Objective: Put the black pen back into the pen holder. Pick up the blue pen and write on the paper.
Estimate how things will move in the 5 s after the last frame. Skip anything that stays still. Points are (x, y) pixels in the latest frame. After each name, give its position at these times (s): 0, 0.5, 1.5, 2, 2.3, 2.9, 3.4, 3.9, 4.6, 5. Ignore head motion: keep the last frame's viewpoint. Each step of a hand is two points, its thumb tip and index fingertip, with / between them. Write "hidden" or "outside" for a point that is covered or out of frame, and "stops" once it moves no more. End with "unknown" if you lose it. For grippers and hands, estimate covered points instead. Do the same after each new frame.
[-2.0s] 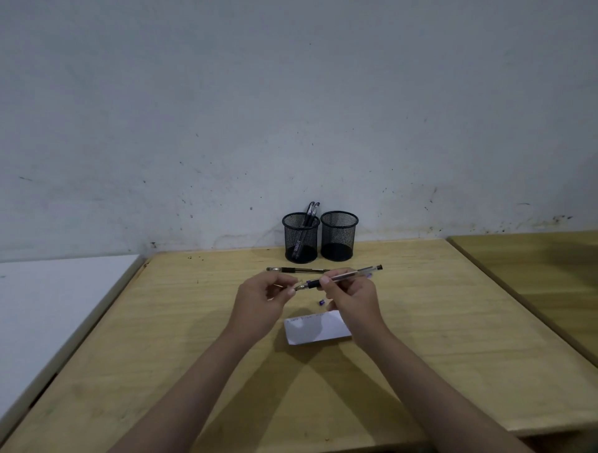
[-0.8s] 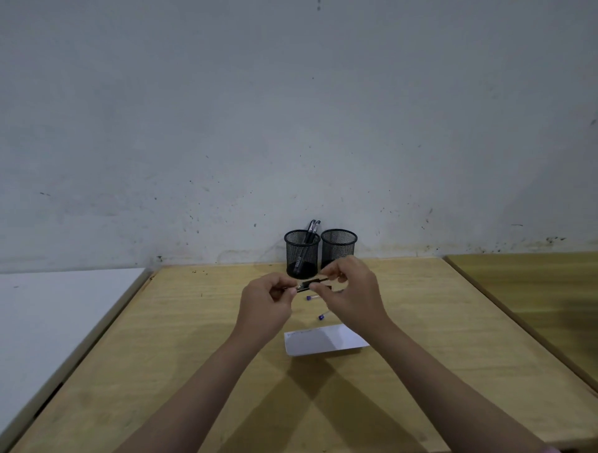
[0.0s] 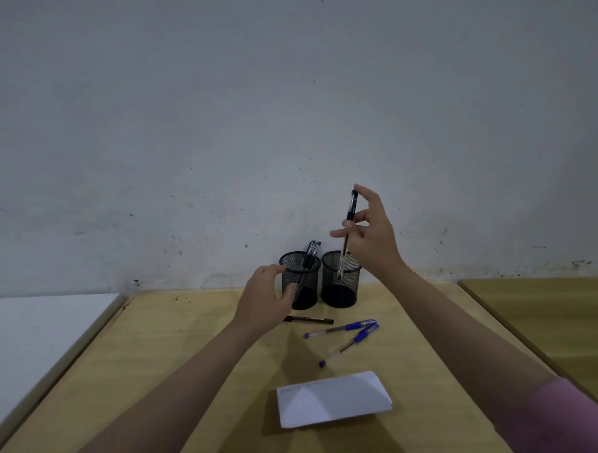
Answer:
black gel pen: (347, 235) (319, 253) (309, 273) stops
blue gel pen: (349, 345) (349, 345) (344, 352) (351, 339) (350, 308) (350, 317) (401, 302) (362, 319) (355, 362) (366, 358)
blue pen cap: (370, 329) (370, 329) hidden hidden (330, 343) (315, 342) (301, 357) (260, 376) (255, 377) (255, 377)
black pen cap: (353, 200) (327, 234) hidden hidden hidden hidden hidden hidden hidden hidden
left hand: (293, 281)/(285, 264) (298, 265)/(286, 259) (265, 383)/(253, 349) (263, 389)/(254, 361) (271, 364)/(262, 345) (318, 344)/(316, 338) (291, 356)/(290, 362) (250, 366)/(254, 366) (295, 422)/(297, 392) (294, 424)/(295, 400)
right hand: (350, 222)/(354, 185) (318, 247)/(327, 227) (364, 339)/(348, 334) (368, 338)/(365, 340) (344, 307)/(351, 308) (331, 309)/(328, 320) (385, 296)/(390, 296) (348, 313)/(353, 328) (329, 356)/(336, 370) (335, 349)/(348, 357)

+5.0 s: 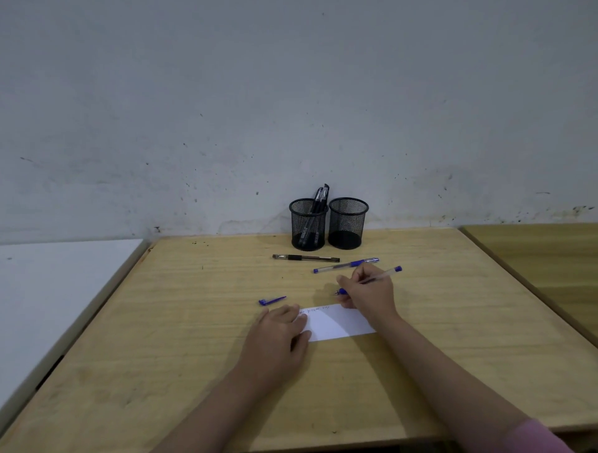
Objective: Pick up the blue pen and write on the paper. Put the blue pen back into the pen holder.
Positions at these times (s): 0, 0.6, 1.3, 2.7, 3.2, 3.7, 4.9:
blue gel pen: (368, 281) (371, 285) (370, 284) (386, 282) (387, 265) (373, 257) (360, 258)
blue pen cap: (271, 301) (271, 301) (271, 301) (271, 301) (277, 300) (321, 277) (327, 274)
left hand: (306, 332)/(306, 319) (306, 332)/(310, 319) (304, 332)/(312, 309) (306, 328)/(312, 311) (268, 302)/(273, 294) (313, 284)/(319, 273) (329, 279)/(336, 267)
right hand: (341, 278)/(352, 284) (347, 287)/(355, 292) (348, 287)/(358, 291) (360, 279)/(370, 286) (374, 255)/(366, 264) (359, 249)/(354, 259) (351, 251)/(364, 275)

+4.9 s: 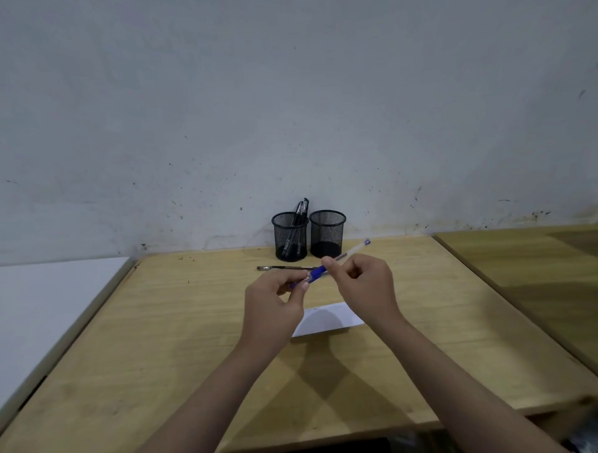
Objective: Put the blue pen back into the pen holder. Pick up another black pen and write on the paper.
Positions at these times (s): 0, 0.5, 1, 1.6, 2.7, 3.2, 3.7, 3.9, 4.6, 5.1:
blue gel pen: (332, 262) (338, 263) (344, 190) (338, 228) (331, 226) stops
black gel pen: (289, 268) (289, 268) (289, 268) (289, 268) (287, 266) (290, 267) (303, 248) (309, 245) (359, 245) (336, 281)
blue pen cap: (304, 279) (307, 258) (355, 168) (344, 206) hidden hidden hidden hidden hidden hidden
black pen cap: (264, 268) (264, 268) (264, 268) (264, 268) (264, 268) (266, 277) (271, 269) (279, 264) (245, 308) (247, 310)
left hand: (306, 284)/(312, 273) (304, 261)/(303, 249) (317, 222)/(314, 211) (323, 224)/(322, 222) (259, 293)/(256, 282) (261, 286)/(255, 263) (279, 265)/(276, 257) (287, 264)/(284, 251) (241, 308)/(240, 299) (256, 313)/(247, 292)
right hand: (325, 258)/(338, 279) (327, 265)/(321, 247) (344, 183)/(356, 155) (338, 214)/(343, 196) (295, 263)/(290, 260) (300, 260)/(292, 259) (300, 249)/(320, 239) (299, 244)/(297, 260) (345, 243)/(340, 252) (320, 281)/(320, 293)

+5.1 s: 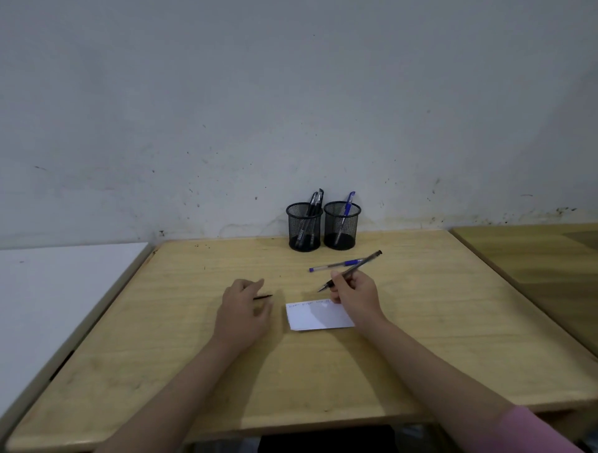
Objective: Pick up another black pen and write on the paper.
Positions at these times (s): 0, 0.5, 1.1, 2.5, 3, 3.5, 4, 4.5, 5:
black gel pen: (350, 271) (366, 279) (364, 278) (369, 278) (370, 278) (371, 274) (350, 261) (350, 257) (363, 264)
black pen cap: (262, 297) (259, 293) (259, 293) (259, 293) (259, 293) (262, 294) (297, 271) (305, 265) (326, 268)
left hand: (270, 300)/(262, 279) (297, 324)/(299, 312) (297, 326)/(293, 317) (296, 328)/(294, 304) (297, 327)/(294, 307) (258, 295)/(259, 282) (291, 276)/(293, 270) (305, 271)/(310, 262) (322, 270)/(328, 265)
right hand: (334, 271)/(333, 282) (340, 281)/(347, 285) (344, 285)/(353, 286) (350, 284)/(359, 286) (350, 284)/(359, 286) (341, 264)/(356, 281) (343, 257)/(341, 263) (340, 253)/(340, 260) (349, 273)/(362, 263)

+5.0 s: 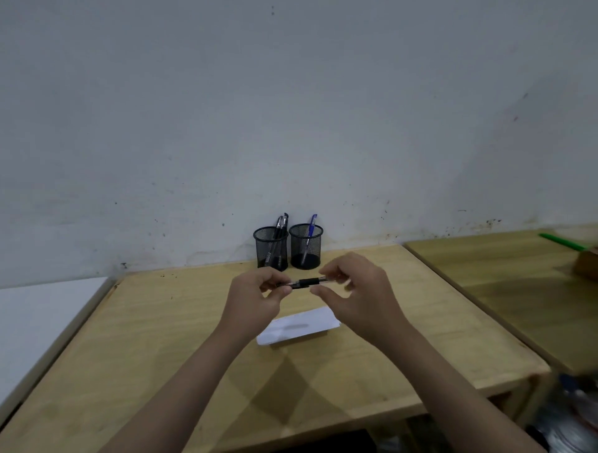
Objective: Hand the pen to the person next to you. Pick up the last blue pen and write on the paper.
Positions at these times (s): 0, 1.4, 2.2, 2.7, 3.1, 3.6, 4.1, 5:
black gel pen: (325, 279) outside hidden hidden hidden hidden hidden hidden
blue gel pen: (307, 284) (307, 284) (307, 284) (306, 284) (306, 283) (304, 269) (304, 265) (318, 280)
blue pen cap: (329, 277) (329, 277) (329, 277) (315, 281) (300, 284) (277, 289) (283, 280) (237, 318)
left hand: (289, 288)/(294, 283) (515, 372)/(520, 362) (310, 295)/(311, 284) (217, 330)/(213, 323) (218, 329)/(214, 319) (286, 296)/(281, 283) (287, 279)/(289, 276) (241, 312)/(234, 306)
right hand: (313, 288)/(324, 278) outside (387, 315)/(389, 308) (314, 278)/(305, 272) (320, 281)/(311, 283) (290, 276)/(295, 273) (295, 269)/(293, 270) (305, 282)/(304, 289)

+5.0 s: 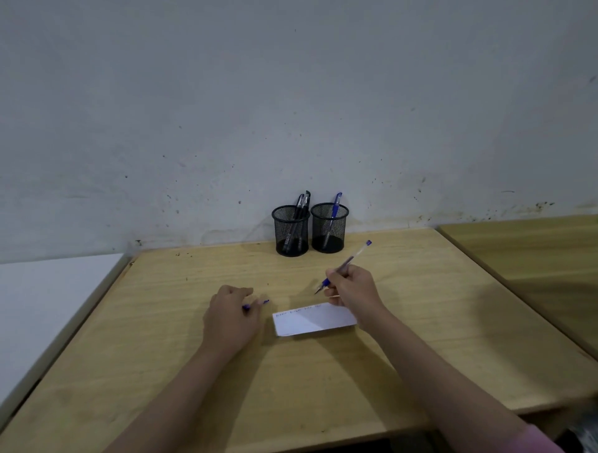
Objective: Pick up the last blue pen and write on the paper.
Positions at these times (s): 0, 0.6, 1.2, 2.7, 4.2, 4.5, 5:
blue gel pen: (343, 267) (352, 281) (356, 287) (357, 286) (368, 287) (352, 279) (344, 273)
blue pen cap: (254, 305) (257, 303) (257, 303) (257, 303) (257, 303) (259, 302) (291, 278)
left hand: (259, 299)/(251, 291) (289, 335)/(287, 323) (289, 333)/(285, 317) (288, 333)/(284, 322) (265, 311)/(259, 295) (249, 303)/(251, 303) (287, 285)/(289, 278)
right hand: (328, 269)/(328, 277) (332, 284)/(335, 287) (334, 291)/(343, 295) (340, 292)/(349, 293) (331, 276)/(348, 284) (331, 275)/(331, 268) (319, 273)/(317, 267)

